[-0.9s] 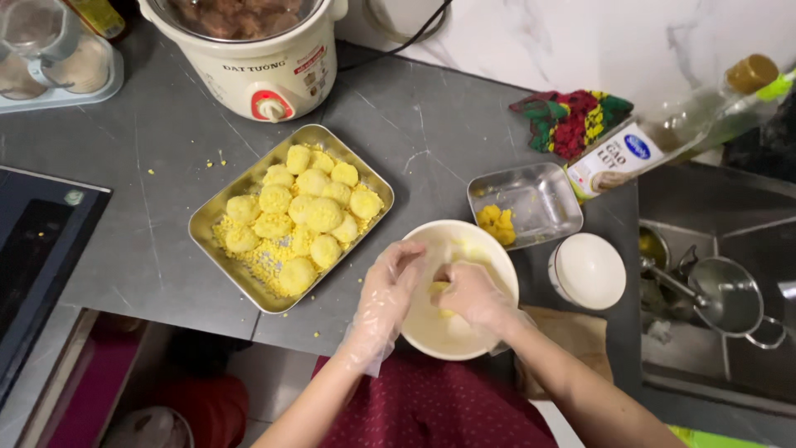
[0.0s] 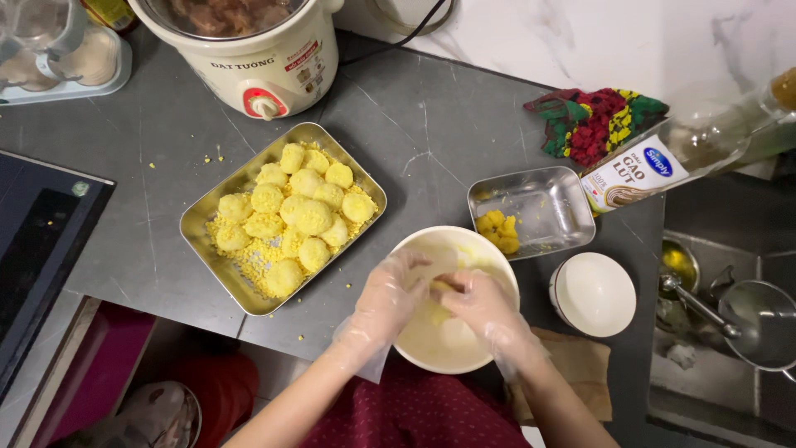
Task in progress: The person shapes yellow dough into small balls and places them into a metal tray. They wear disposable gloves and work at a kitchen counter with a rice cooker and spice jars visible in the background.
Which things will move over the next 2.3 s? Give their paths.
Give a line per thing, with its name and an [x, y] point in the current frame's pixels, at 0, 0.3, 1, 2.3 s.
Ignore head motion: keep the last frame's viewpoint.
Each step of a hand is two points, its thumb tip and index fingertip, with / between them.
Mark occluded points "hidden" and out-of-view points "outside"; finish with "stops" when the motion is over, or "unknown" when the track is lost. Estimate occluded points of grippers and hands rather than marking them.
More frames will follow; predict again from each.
piece of yellow dough: [440, 287] [432, 292] [412, 302] [388, 287]
large white mixing bowl: [450, 300] [433, 301] [420, 310] [398, 332]
left hand: [425, 283]/[428, 262] [451, 336]/[442, 293] [418, 295]/[429, 283] [444, 300]/[398, 305]
right hand: [423, 293]/[430, 282] [468, 264]/[473, 257] [443, 273]/[443, 265] [460, 280]/[448, 271]

